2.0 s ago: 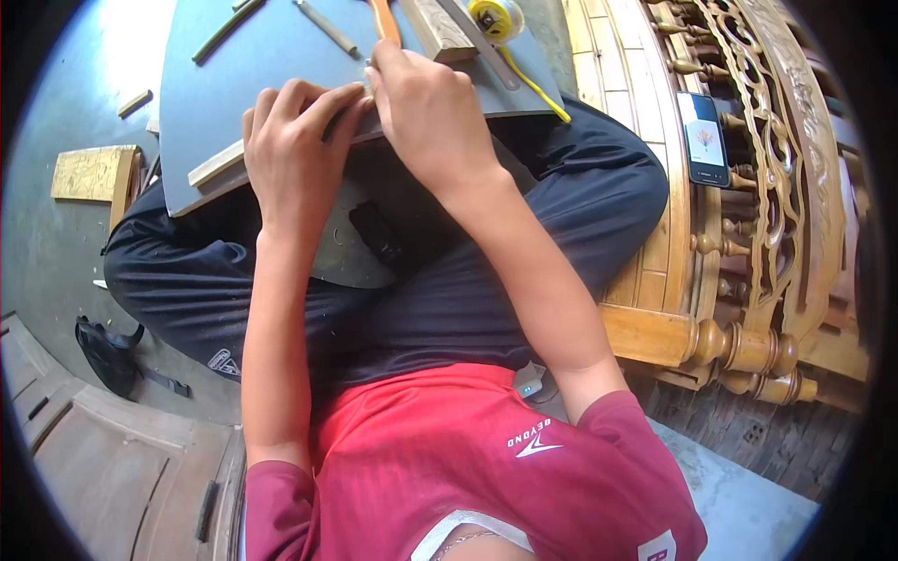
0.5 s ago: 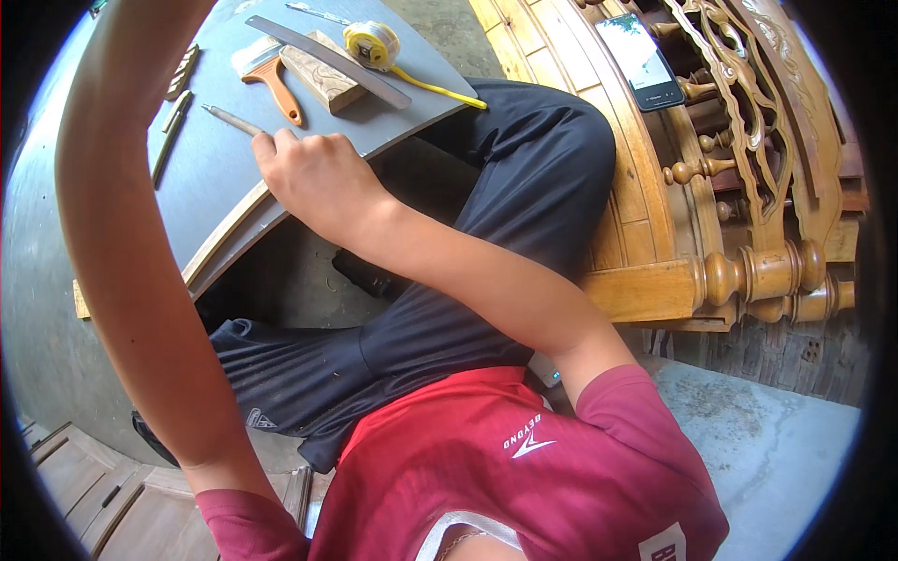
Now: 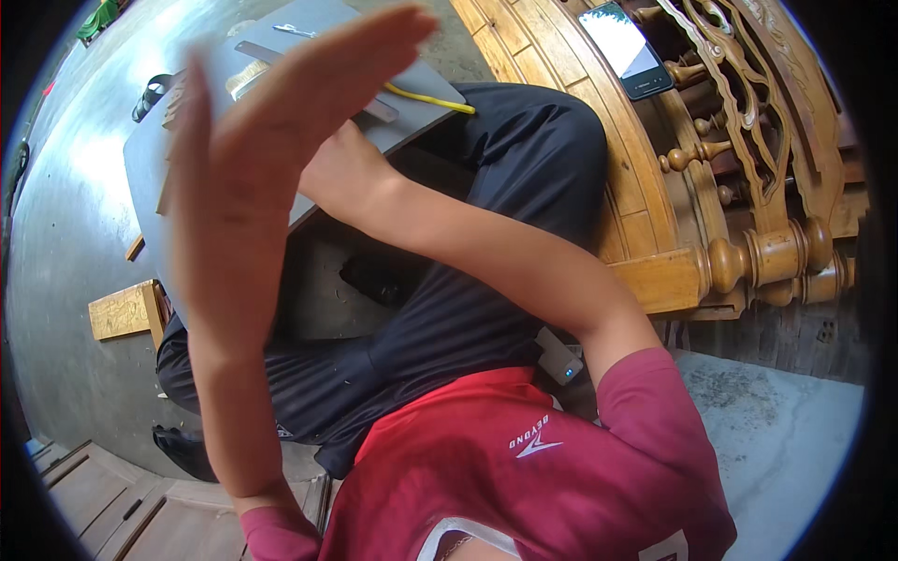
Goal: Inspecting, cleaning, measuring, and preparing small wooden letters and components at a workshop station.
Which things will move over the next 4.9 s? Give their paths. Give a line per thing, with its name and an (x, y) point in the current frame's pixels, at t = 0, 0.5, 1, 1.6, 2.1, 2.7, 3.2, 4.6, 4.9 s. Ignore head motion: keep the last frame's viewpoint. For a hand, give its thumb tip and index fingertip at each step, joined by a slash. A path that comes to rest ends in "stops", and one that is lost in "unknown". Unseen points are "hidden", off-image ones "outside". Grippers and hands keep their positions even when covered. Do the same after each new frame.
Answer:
long pale wooden strip: (253, 224) (257, 215) (261, 206) (257, 214) stops
folded maroon sandpaper: hidden hidden (348, 127) (332, 138) (330, 137) (326, 129) (336, 134) (369, 153) (325, 140)
left hand: (222, 76)/(412, 28) (162, 176)/(253, 112) (311, 169)/(293, 149) (305, 168)/(294, 162) (303, 167)/(298, 170) (296, 167)/(290, 171) (301, 170)/(295, 171) (307, 169)/(297, 163) (303, 169)/(293, 161)
right hand: (300, 156)/(295, 153) (314, 144)/(324, 139) (319, 132)/(331, 128) (307, 139)/(317, 135) (304, 138)/(315, 132) (299, 129)/(309, 121) (308, 135)/(319, 129) (344, 152)/(353, 145) (305, 140)/(316, 133)

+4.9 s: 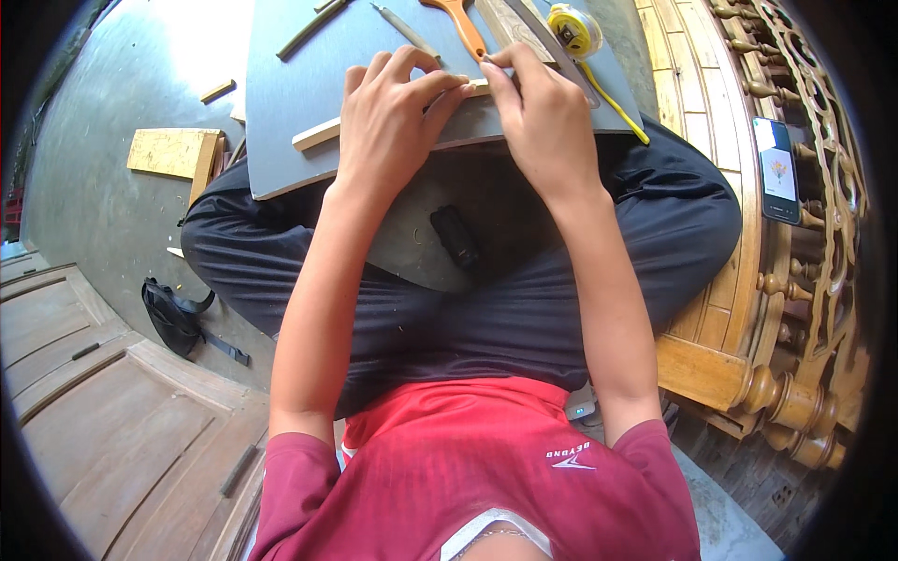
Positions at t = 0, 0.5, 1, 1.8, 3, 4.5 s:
long pale wooden strip: (390, 108) (393, 111) (390, 112) (392, 111) (383, 112) (294, 84)
folded maroon sandpaper: (514, 81) (529, 83) (516, 65) (520, 75) (635, 62) (564, 106)
left hand: (471, 94)/(461, 81) (473, 88)/(462, 78) (472, 91)/(463, 88) (474, 93)/(462, 88) (467, 98)/(452, 85) (388, 70)/(391, 51)
right hand: (495, 69)/(506, 69) (504, 67)/(513, 70) (486, 56)/(499, 55) (490, 65)/(501, 62) (648, 7)/(621, 4) (557, 56)/(560, 52)

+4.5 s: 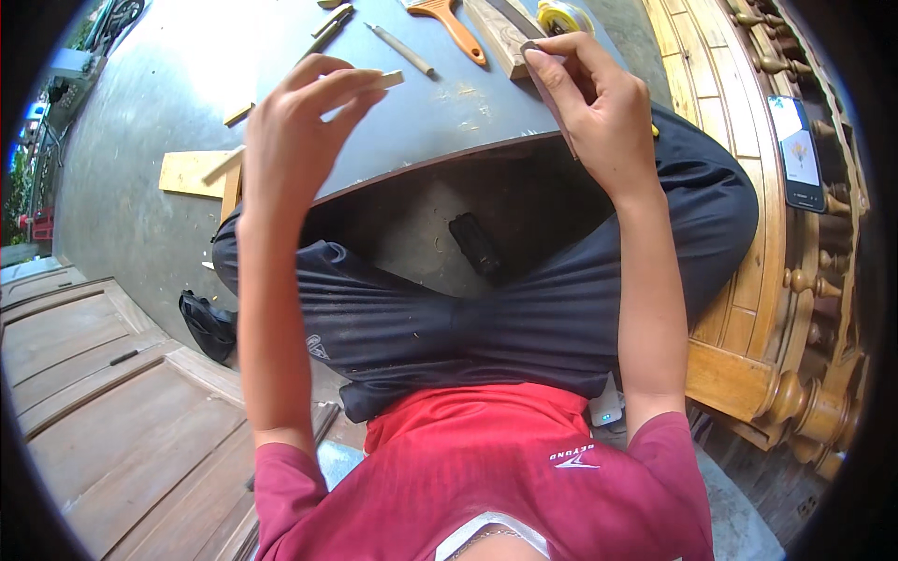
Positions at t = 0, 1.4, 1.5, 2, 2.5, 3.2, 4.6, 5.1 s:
long pale wooden strip: (292, 116) (331, 78) (333, 76) (327, 57) (267, 106) (305, 111) hidden (328, 99)
folded maroon sandpaper: (558, 107) (543, 99) (545, 97) (537, 101) (426, 26) stops
orange-handled paintbrush: (436, 8) (436, 8) (436, 8) (436, 8) (407, 2) (425, 9) hidden hidden
left hand: (378, 93)/(378, 74) (294, 55)/(278, 66) (299, 57)/(282, 67) (280, 54)/(296, 37) (217, 138)/(204, 139) (274, 151)/(263, 155) (395, 192)/(379, 190) (307, 141)/(302, 147)
right hand: (540, 57)/(545, 51) (513, 83)/(524, 78) (512, 85)/(523, 79) (514, 92)/(524, 86) outside (445, 38)/(487, 4) (630, 107)/(602, 56) (629, 103)/(603, 109)

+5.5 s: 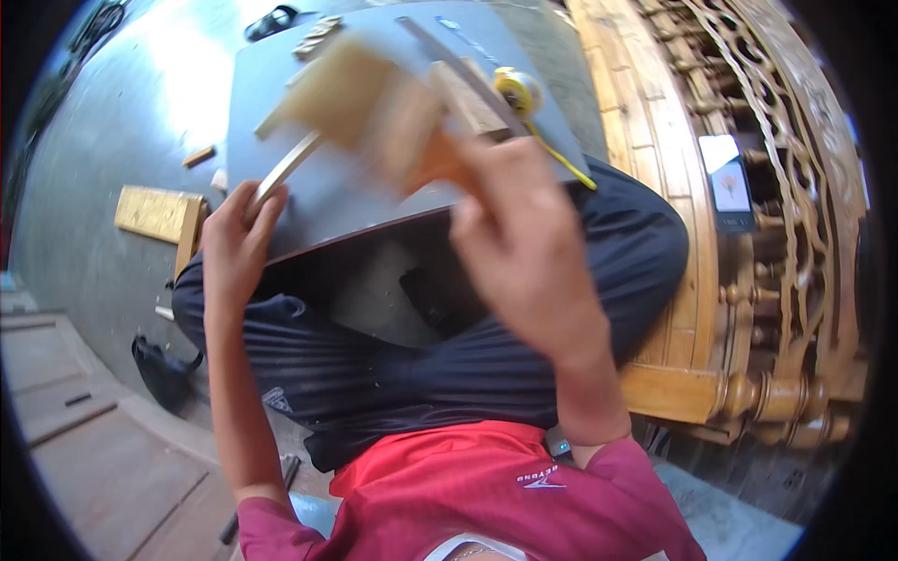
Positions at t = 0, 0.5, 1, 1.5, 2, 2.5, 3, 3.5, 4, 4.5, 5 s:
long pale wooden strip: (285, 168) (322, 109) (327, 89) stops
orange-handled paintbrush: (428, 151) (470, 122) (423, 137) (429, 115) (383, 119) (288, 161) (245, 166) (250, 141) (225, 177) (72, 276) (177, 361)
left hand: (280, 200)/(274, 194) (302, 163)/(287, 128) (388, 116)/(402, 86) (244, 160)/(246, 122) (233, 209)/(234, 177) (240, 216)/(223, 186) (231, 226)/(220, 198) (223, 235)/(218, 211) (225, 246)/(234, 218) (271, 283)/(300, 256) (470, 352)/(493, 374)
right hand: (473, 205)/(458, 142) (543, 138)/(541, 122) (443, 98)/(465, 98) (434, 74)/(470, 71) (373, 61)/(421, 55) (295, 97)/(329, 113) (243, 125)/(277, 125) (237, 118)/(262, 90) (199, 128)/(224, 113) (93, 223)/(112, 213) (253, 321)/(239, 314)

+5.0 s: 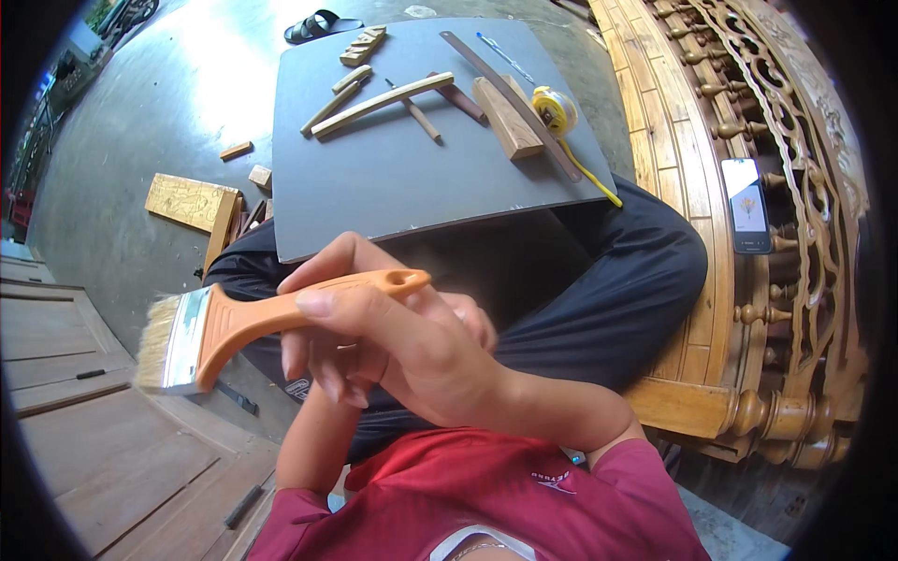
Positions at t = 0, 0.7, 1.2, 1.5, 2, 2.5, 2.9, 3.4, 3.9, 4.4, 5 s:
long pale wooden strip: (382, 100) (382, 100) (382, 100) (382, 100) (382, 100) (382, 100) (395, 92) (363, 80) (229, 206) stops
orange-handled paintbrush: (239, 327) (273, 388) (263, 414) (275, 437) (271, 252) (320, 172) (355, 196) (364, 191) (394, 163) stops
yellow tape measure: (554, 111) (554, 111) (554, 111) (554, 111) (554, 111) (554, 111) (554, 111) (554, 111) (554, 111) (556, 105) (569, 82)
short wooden piece: (352, 79) (352, 79) (352, 79) (352, 79) (352, 79) (352, 79) (352, 79) (352, 79) (352, 79) (360, 75) (339, 54)
left hand: (504, 350)/(522, 374) (468, 329)/(488, 371) (474, 333)/(500, 374) (476, 358)/(500, 380) (400, 322)/(402, 306) (319, 233)/(337, 219) (376, 146)/(378, 110) (352, 96)/(347, 84) (254, 171)/(245, 164) (370, 76)/(353, 76) (339, 55)/(339, 51)
right hand: (319, 297)/(299, 293) (347, 347)/(327, 343) (312, 388)/(302, 381) (316, 426)/(305, 414) (353, 334)/(309, 322) (374, 248)/(372, 230) (382, 264)/(380, 252) (395, 254)/(391, 241) (438, 193)/(431, 172) (559, 98)/(577, 88) (579, 67)/(569, 71)

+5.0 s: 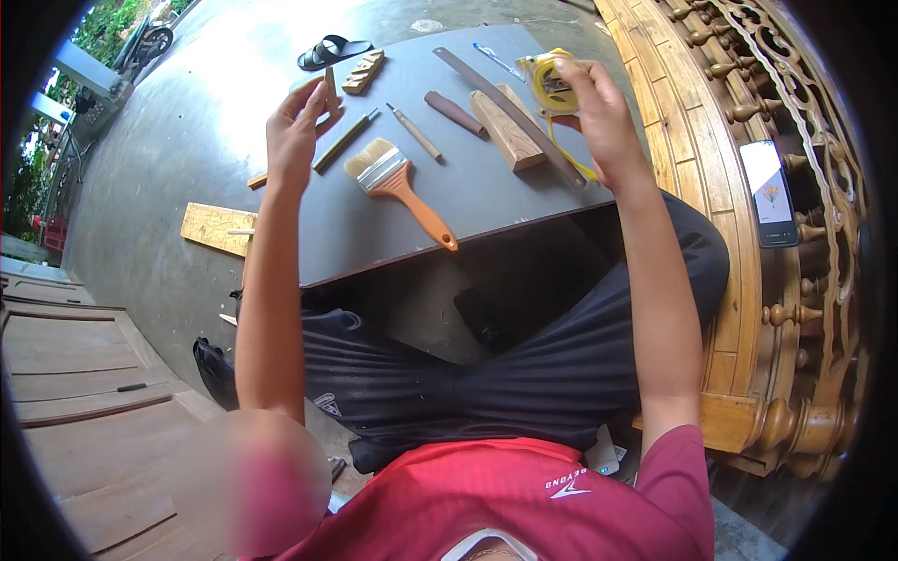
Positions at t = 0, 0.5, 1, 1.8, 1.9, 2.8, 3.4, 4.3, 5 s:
yellow tape measure: (557, 83) (507, 155) (513, 197) (478, 242) (479, 242) (486, 244) (484, 237) stops
short wooden piece: (330, 90) (423, 171) (439, 196) (352, 156) (326, 152) (330, 162) (348, 156) (341, 156) (341, 158)
left hand: (330, 90)/(333, 85) (408, 169)/(433, 150) (436, 195)/(446, 175) (356, 170)/(359, 139) (320, 163)/(326, 138) (324, 175)/(324, 141) (333, 173)/(336, 135) (338, 173)/(326, 133) (337, 172)/(327, 133)
right hand: (562, 66)/(557, 71) (530, 108)/(475, 128) (529, 144)/(481, 169) (475, 200)/(448, 227) (471, 205)/(448, 239) (469, 211)/(458, 240) (466, 212)/(460, 234) (468, 204)/(464, 230) (468, 205)/(462, 231)

